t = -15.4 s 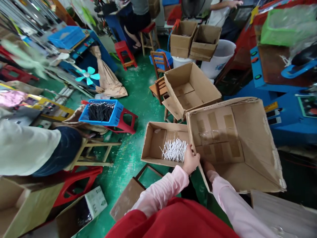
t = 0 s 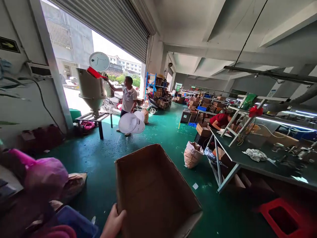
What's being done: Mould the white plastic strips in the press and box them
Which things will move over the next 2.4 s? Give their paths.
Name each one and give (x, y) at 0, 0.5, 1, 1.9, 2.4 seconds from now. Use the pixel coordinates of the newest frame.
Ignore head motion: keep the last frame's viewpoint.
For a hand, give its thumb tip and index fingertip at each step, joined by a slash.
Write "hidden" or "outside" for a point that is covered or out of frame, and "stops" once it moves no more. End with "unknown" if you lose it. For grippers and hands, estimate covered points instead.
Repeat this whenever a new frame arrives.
empty brown cardboard box: (154, 193) (171, 139) (168, 120) (168, 108) (170, 105)
small bunch of white plastic strips: hidden hidden (190, 126) (180, 110) (178, 106)
left hand: (123, 209)/(121, 205) (161, 141)/(159, 142) (165, 120)/(163, 121) (165, 108)/(164, 109) (167, 104)/(166, 105)

